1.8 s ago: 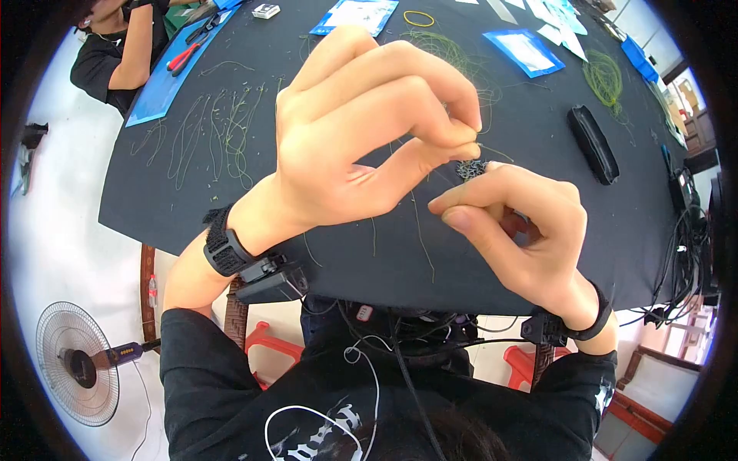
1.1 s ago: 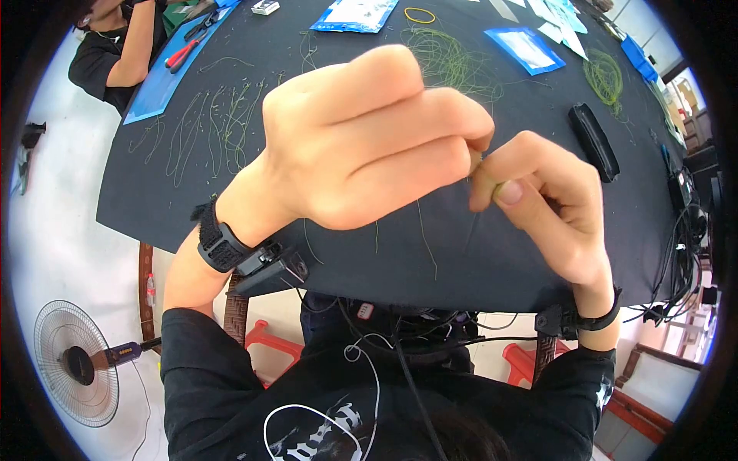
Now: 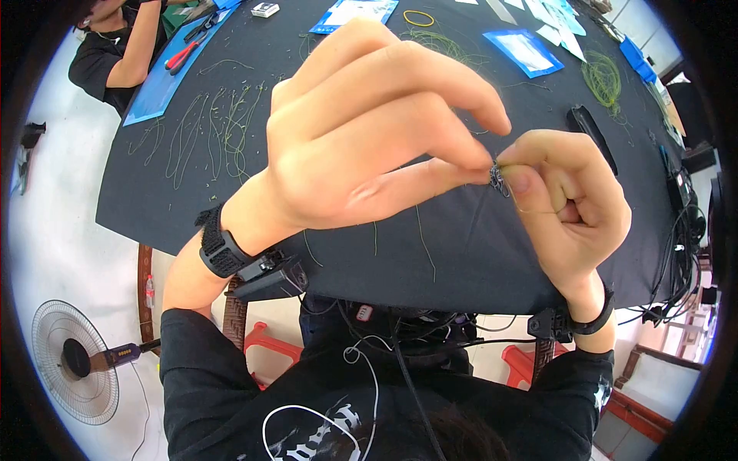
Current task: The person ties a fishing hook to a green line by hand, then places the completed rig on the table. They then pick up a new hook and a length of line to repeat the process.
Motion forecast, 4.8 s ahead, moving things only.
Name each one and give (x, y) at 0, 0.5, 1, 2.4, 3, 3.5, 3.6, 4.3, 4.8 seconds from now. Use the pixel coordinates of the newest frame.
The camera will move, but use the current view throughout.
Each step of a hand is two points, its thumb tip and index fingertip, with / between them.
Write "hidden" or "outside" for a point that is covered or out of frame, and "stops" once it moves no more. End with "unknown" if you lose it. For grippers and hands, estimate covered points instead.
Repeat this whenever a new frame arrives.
green fishing line: (513, 202) (509, 206) (505, 206) (499, 144) (479, 147) (492, 162) (504, 147) (453, 131) (414, 108)
small dark fishing hook: (494, 168) (490, 167) (492, 167) hidden (478, 133) hidden hidden hidden hidden
left hand: (445, 160)/(466, 149) (439, 158)/(454, 157) (442, 164)/(459, 160) (439, 178)/(456, 172) (446, 131)/(461, 128) (435, 164)/(456, 160) (442, 172)/(464, 171) (427, 88)/(409, 75) (360, 18)/(360, 21)
right hand: (510, 169)/(512, 145) (505, 168)/(510, 145) (504, 165)/(511, 145) (515, 153)/(519, 145) (472, 185)/(474, 174) (511, 168)/(511, 156) (512, 160)/(514, 154) (454, 172)/(449, 186) (445, 188)/(439, 183)

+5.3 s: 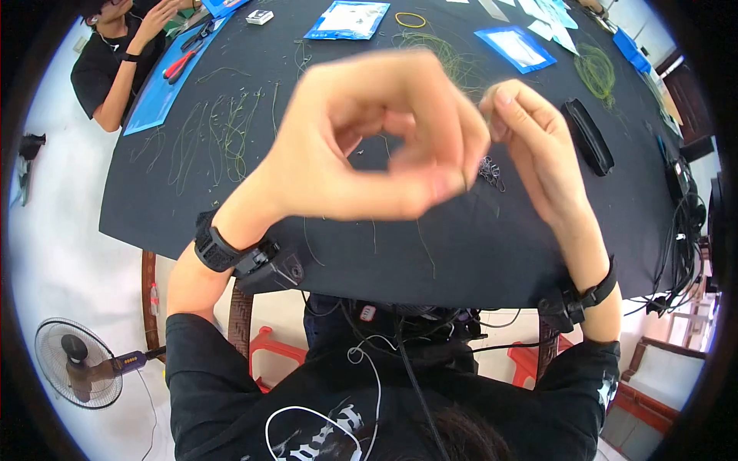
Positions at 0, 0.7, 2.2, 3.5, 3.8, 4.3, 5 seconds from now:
green fishing line: (482, 144) (485, 93) (466, 37) (480, 174) (470, 216) (476, 162) (474, 160)
small dark fishing hook: (467, 188) (447, 115) hidden (472, 172) (470, 213) (476, 159) (473, 157)
left hand: (445, 184)/(431, 160) (423, 134)/(431, 125) (356, 34)/(346, 32) (443, 176)/(446, 155) (462, 197)/(462, 177) (459, 156)/(448, 135) (442, 147)/(448, 134)
right hand: (500, 96)/(480, 112) (517, 97)/(526, 66) (568, 57)/(577, 69) (493, 189)/(496, 165) (472, 228)/(481, 195) (477, 177)/(488, 155) (485, 162)/(499, 148)

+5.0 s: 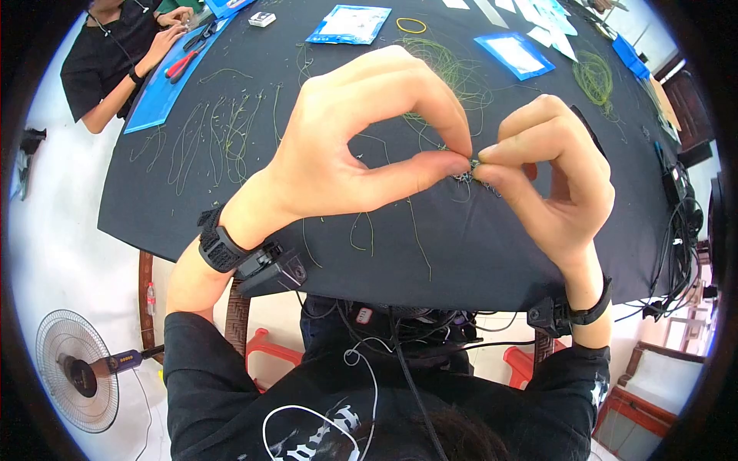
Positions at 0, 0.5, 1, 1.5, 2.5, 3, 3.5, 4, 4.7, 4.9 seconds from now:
green fishing line: (474, 167) (503, 149) (532, 157) (535, 158) (510, 189) (510, 187) (486, 188) (480, 180) (470, 153) (497, 88)
small dark fishing hook: hidden hidden hidden hidden (480, 111) (477, 115) (484, 114) (477, 118) (487, 131) (477, 119)
left hand: (443, 154)/(449, 142) (409, 216)/(420, 213) (449, 206)/(491, 197) (463, 175)/(502, 172) (472, 115)/(482, 108) (461, 109)/(476, 109) (462, 129)/(471, 97) (454, 123)/(459, 105) (462, 137)/(468, 119) (454, 120)/(456, 100)
right hand: (484, 169)/(498, 156) (611, 68)/(609, 69) (642, 83)/(641, 85) (640, 78)/(641, 81) (478, 136)/(473, 127) (485, 121)/(482, 119) (488, 124)/(484, 123) (489, 126)/(486, 128) (450, 172)/(425, 164) (574, 85)/(547, 87)

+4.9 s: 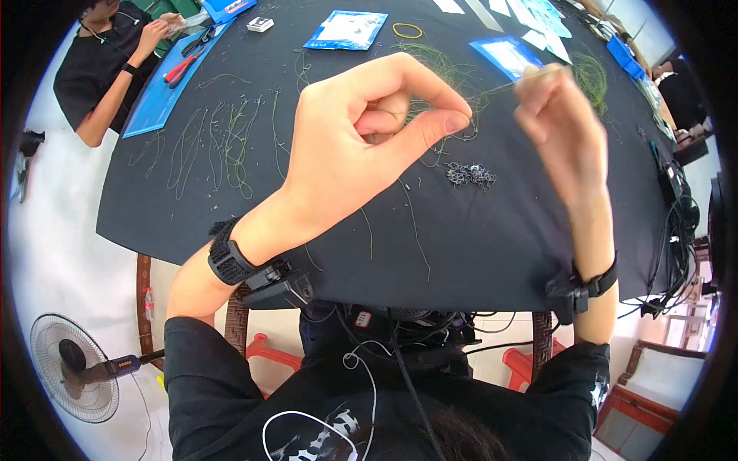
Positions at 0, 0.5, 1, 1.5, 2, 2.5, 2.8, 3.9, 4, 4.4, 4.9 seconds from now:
green fishing line: (490, 91) (476, 115) (508, 100) (501, 121) (484, 160) (485, 159) (484, 159) (502, 160) (508, 156) (455, 157) (455, 143)
small dark fishing hook: (472, 121) (475, 124) (493, 153) (485, 144) (476, 127) (467, 127) (469, 127) (481, 149) (480, 146) (472, 127) (468, 111)
left hand: (448, 123)/(450, 103) (453, 128)/(452, 108) (466, 152)/(462, 127) (459, 142)/(460, 119) (436, 129)/(441, 116) (429, 132)/(436, 122) (428, 131)/(430, 126) (443, 143)/(460, 135) (449, 162)/(471, 155) (426, 132)/(443, 121) (425, 121)/(430, 107)
right hand: (567, 86)/(540, 88) (544, 85)/(505, 65) (581, 88)/(557, 95) (559, 102)/(524, 67) (547, 137)/(537, 93) (532, 155)/(538, 118) (530, 158)/(536, 119) (521, 181)/(520, 170) (544, 150)/(538, 137) (450, 184)/(457, 182) (454, 166)/(450, 161)

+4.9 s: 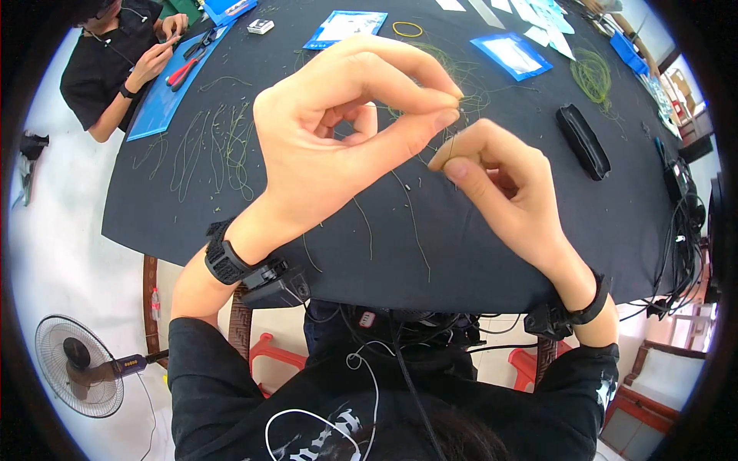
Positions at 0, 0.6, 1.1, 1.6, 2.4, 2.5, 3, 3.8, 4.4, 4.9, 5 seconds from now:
green fishing line: (450, 143) (470, 151) (507, 170) (445, 171) (507, 180) (504, 171) (456, 158) (501, 173) (466, 169) (498, 164) (499, 198)
small dark fishing hook: (461, 109) (468, 141) (491, 183) (477, 151) (493, 183) (498, 201) (469, 131) (494, 202) (466, 154) (492, 204) (496, 214)
left hand: (418, 121)/(421, 107) (435, 136)/(453, 133) (457, 179)/(473, 172) (439, 152)/(448, 142) (453, 175)/(470, 172) (461, 188)/(476, 186) (429, 132)/(438, 121) (459, 188)/(474, 185) (430, 143)/(447, 142) (447, 194)/(469, 196) (453, 197)/(471, 198)
right hand: (450, 166)/(447, 161) (482, 186)/(468, 183) (517, 128)/(505, 131) (440, 195)/(450, 200) (520, 122)/(504, 131) (502, 125)/(489, 131) (442, 212)/(442, 212) (503, 122)/(489, 131) (469, 216)/(464, 216) (497, 139)/(479, 147) (460, 161)/(449, 161)

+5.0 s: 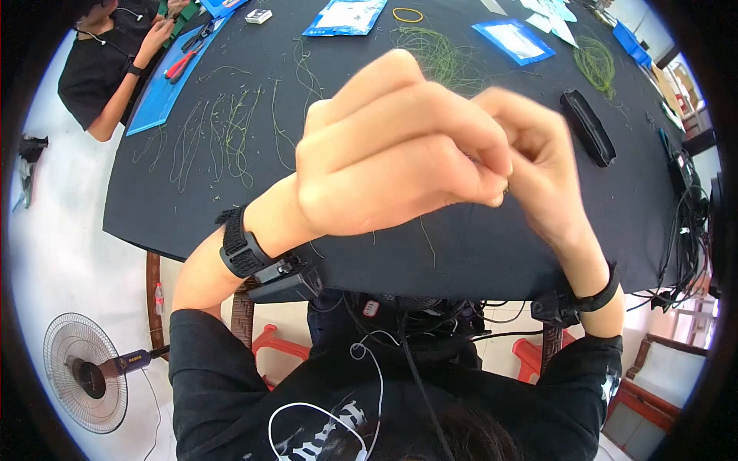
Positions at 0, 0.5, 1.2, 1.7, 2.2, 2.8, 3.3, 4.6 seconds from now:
green fishing line: (509, 175) (472, 150) (469, 143) (467, 139) (486, 174) (493, 127) (493, 105) (496, 137)
small dark fishing hook: (506, 191) (478, 123) (473, 119) (470, 116) (477, 131) (484, 150) (481, 138) (481, 145)
left hand: (461, 174)/(480, 173) (449, 120)/(456, 106) (453, 178)/(479, 173) (440, 114)/(449, 102) (433, 145)/(457, 130) (446, 143)/(462, 135) (444, 131)/(457, 120) (447, 143)/(452, 140)
right hand: (467, 137)/(456, 138) (470, 206)/(463, 222) (458, 151)/(441, 156) (469, 176)/(467, 203) (498, 169)/(495, 203) (520, 90)/(504, 112) (488, 139)/(491, 126) (490, 151)/(486, 121)

